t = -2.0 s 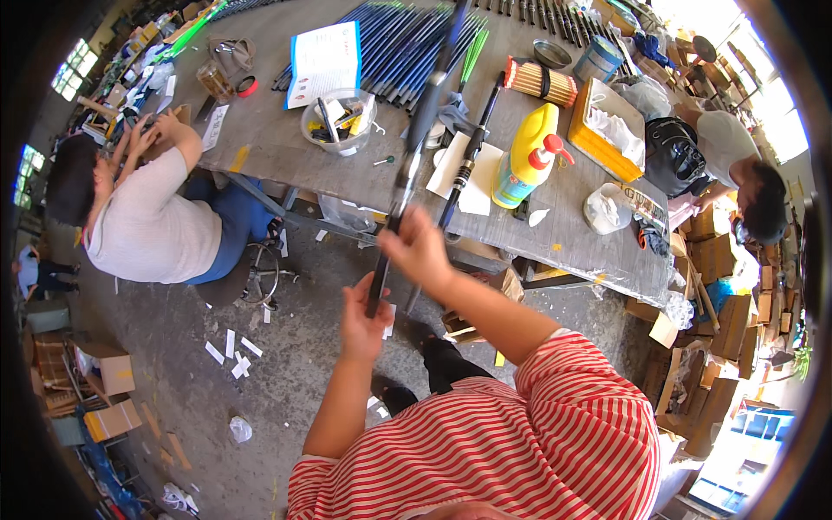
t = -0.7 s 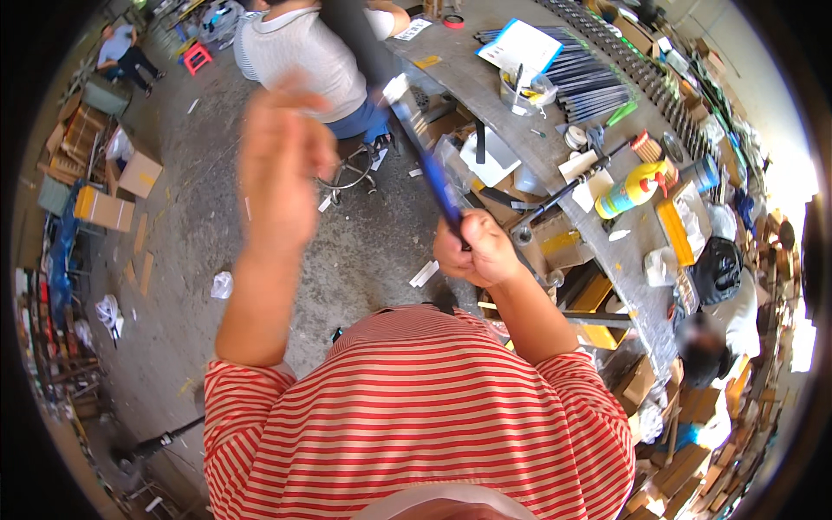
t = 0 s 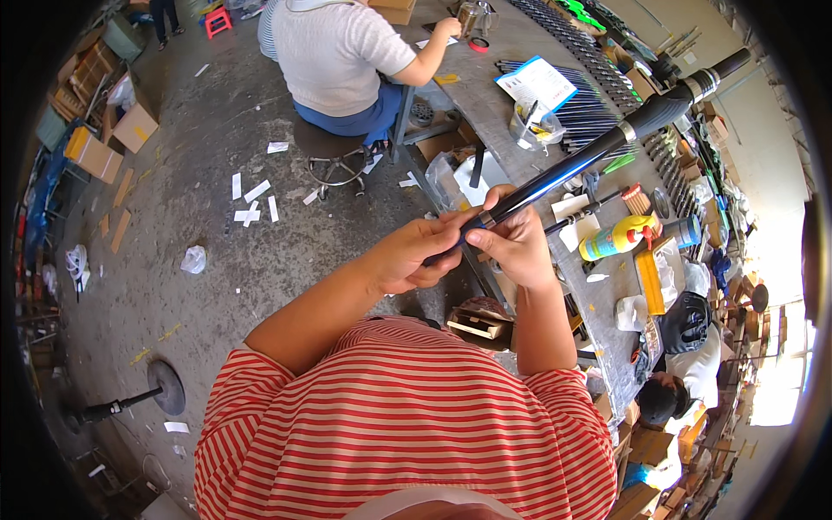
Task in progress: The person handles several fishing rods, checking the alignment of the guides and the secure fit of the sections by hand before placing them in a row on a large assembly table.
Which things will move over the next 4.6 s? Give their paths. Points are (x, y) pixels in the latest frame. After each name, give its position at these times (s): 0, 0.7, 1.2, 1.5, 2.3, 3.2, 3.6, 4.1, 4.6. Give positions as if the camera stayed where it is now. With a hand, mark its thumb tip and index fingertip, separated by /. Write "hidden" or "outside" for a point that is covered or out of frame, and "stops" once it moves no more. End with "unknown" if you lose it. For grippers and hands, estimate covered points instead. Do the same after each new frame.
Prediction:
blue and black telescopic fishing rod: (621, 135) (559, 172) (618, 203) (631, 202) (595, 177) (566, 178) stops
blue and black telescopic fishing rod: (585, 212) (585, 212) (585, 212) (585, 212) (585, 212) (585, 212) (599, 198) (505, 191) (382, 205)
left hand: (444, 219)/(476, 240) (311, 297)/(301, 274) (296, 333)/(296, 347) (293, 319)/(294, 338) (439, 219)/(425, 230) (494, 251)/(493, 238) (496, 241)/(500, 256) (364, 238)/(361, 266) (261, 215)/(279, 197)
right hand: (479, 227)/(492, 203) (608, 125)/(606, 136) (656, 155)/(641, 172) (649, 162)/(638, 167) (523, 264)/(510, 264) (541, 247)/(532, 246) (545, 223)/(547, 216) (591, 199)/(575, 170) (465, 199)/(451, 193)

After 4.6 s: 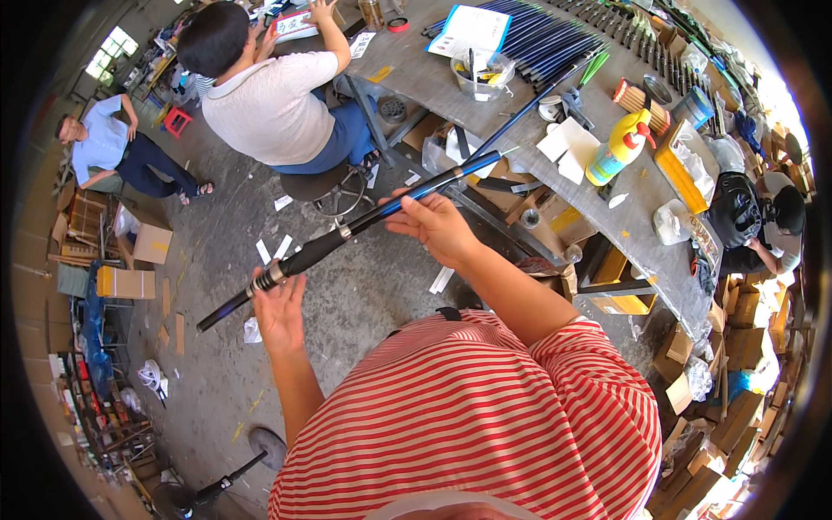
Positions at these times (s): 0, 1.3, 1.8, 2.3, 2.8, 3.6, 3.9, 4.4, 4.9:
blue and black telescopic fishing rod: (510, 122) (510, 122) (510, 122) (510, 122) (510, 122) (510, 122) (518, 98) (498, 122) (522, 96)
blue and black telescopic fishing rod: (331, 242) outside (505, 75) (420, 187) (413, 211) (519, 118) (522, 116) (503, 133) (523, 113)
left hand: (247, 293)/(259, 269) (365, 227)/(405, 240) (359, 286)/(376, 305) (288, 366)/(283, 346) (298, 402)/(310, 409) (428, 223)/(430, 243) (410, 207)/(402, 212) (419, 208)/(426, 216) (413, 220)/(418, 223)
right hand: (409, 196)/(396, 196) (386, 236)/(369, 226) (421, 189)/(411, 191) (487, 102)/(482, 102) (470, 95)/(489, 125) (490, 157)/(491, 155) (491, 151)/(493, 150) (493, 145)/(494, 146) (488, 147)/(487, 148)

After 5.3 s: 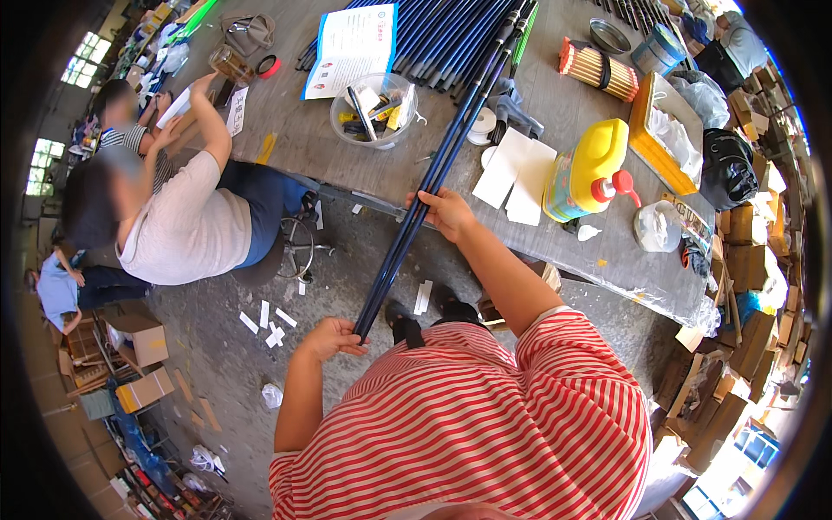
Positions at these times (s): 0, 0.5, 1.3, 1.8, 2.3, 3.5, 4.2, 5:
blue and black telescopic fishing rod: (438, 160) (418, 196) (432, 155) (431, 156) (432, 154) (413, 119) (397, 169) (397, 169)
blue and black telescopic fishing rod: (447, 164) (430, 199) (442, 161) (439, 162) (432, 165) (441, 152) (432, 166) (437, 171)
left hand: (360, 338)/(365, 333) (366, 347)/(367, 340) (350, 338)/(356, 340) (344, 329)/(347, 333) (344, 335)/(340, 346) (365, 266)/(363, 277) (366, 312)/(357, 299) (339, 379)/(333, 373)
right hand: (421, 192)/(418, 192) (427, 185)/(425, 179) (406, 203)/(411, 203) (405, 201)/(408, 203) (463, 95)/(456, 102) (372, 215)/(367, 234) (447, 224)/(443, 229) (507, 67)/(470, 70)

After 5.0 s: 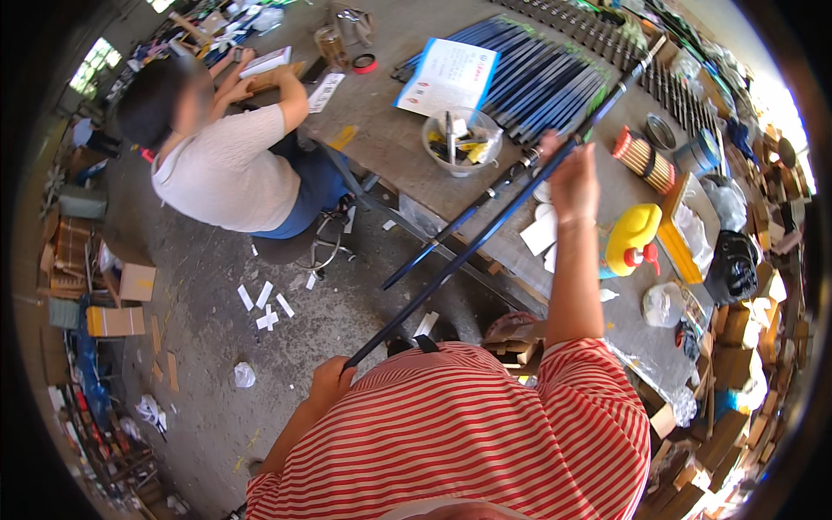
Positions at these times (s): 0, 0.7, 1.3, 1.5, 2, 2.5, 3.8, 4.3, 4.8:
blue and black telescopic fishing rod: (489, 196) (489, 196) (489, 196) (489, 196) (489, 196) (483, 198) (447, 185) (234, 399) (175, 414)
blue and black telescopic fishing rod: (514, 207) (575, 238) (557, 188) (547, 176) (500, 200) (507, 201) (503, 163) (302, 365) (216, 401)
left hand: (355, 368)/(350, 361) (370, 388)/(366, 385) (340, 363)/(329, 362) (353, 341)/(349, 354) (384, 284)/(395, 308) (383, 271)/(394, 284) (362, 298)/(385, 300) (275, 415)/(292, 420) (251, 447)/(263, 453)
right hand: (592, 143)/(563, 135) (694, 150)/(674, 167) (652, 129)/(632, 146) (594, 163)/(554, 200) (448, 231)/(445, 237) (457, 235)/(455, 244) (391, 297)/(392, 254) (265, 442)/(245, 400) (176, 410)/(174, 381)

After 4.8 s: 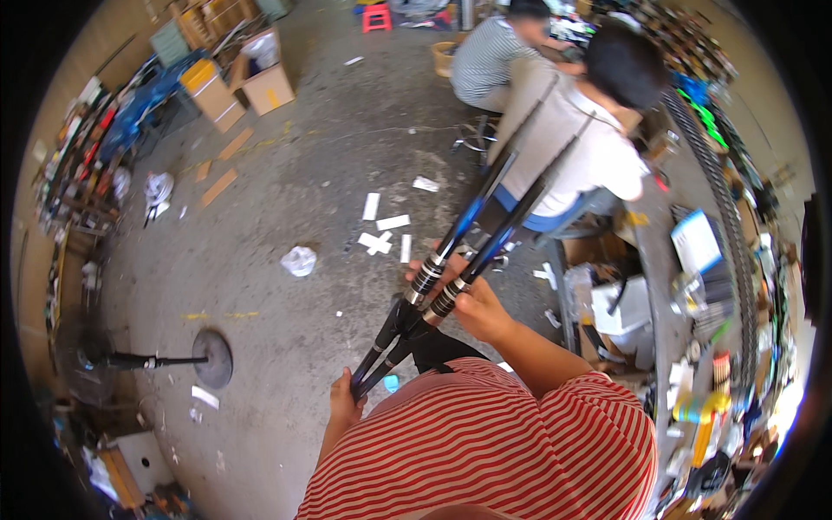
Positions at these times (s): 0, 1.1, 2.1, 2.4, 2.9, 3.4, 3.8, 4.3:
blue and black telescopic fishing rod: (419, 291) (301, 29) outside outside outside outside outside outside
blue and black telescopic fishing rod: (437, 312) (320, 83) (346, 2) outside outside outside outside outside
left hand: (344, 371)/(352, 387) (258, 112)/(254, 120) (305, 20)/(304, 25) (341, 2)/(340, 6) outside outside outside outside
right hand: (464, 296)/(432, 246) (324, 54)/(333, 51) outside outside outside outside outside outside

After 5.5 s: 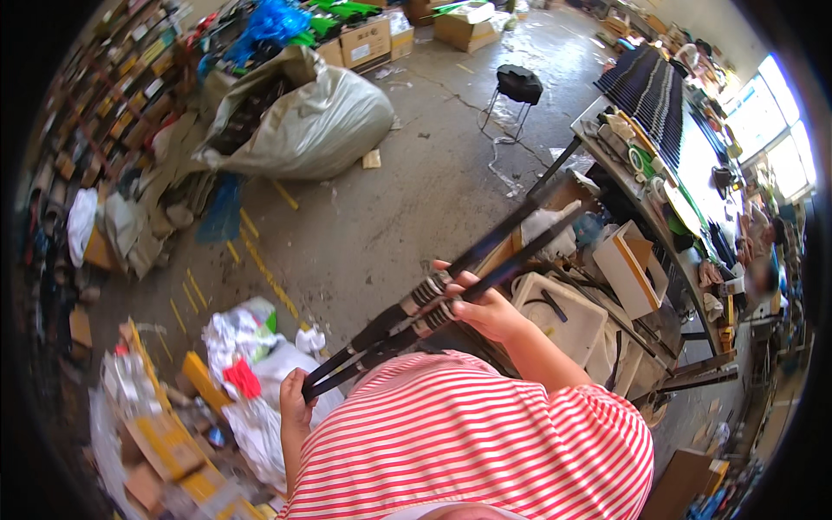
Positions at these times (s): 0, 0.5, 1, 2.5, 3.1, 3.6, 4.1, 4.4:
blue and black telescopic fishing rod: (406, 307) (444, 139) (440, 55) (582, 61) (630, 86) (644, 111) (643, 102) (637, 91)
blue and black telescopic fishing rod: (419, 328) (452, 123) (444, 35) (581, 44) (629, 73) (646, 100) (636, 122) (633, 135)
left hand: (298, 366)/(307, 377) (334, 148)/(335, 162) (367, 62)/(364, 70) (534, 39)/(534, 44) (580, 56)/(576, 60) (603, 81)/(602, 87) (599, 67)/(599, 73) (595, 58)/(595, 63)
right hand: (457, 305)/(440, 266) (482, 127)/(479, 121) (459, 42)/(468, 37) (593, 53)/(600, 64) (625, 77)/(625, 84) (629, 99)/(631, 103) (625, 120)/(625, 125) (625, 132)/(621, 136)

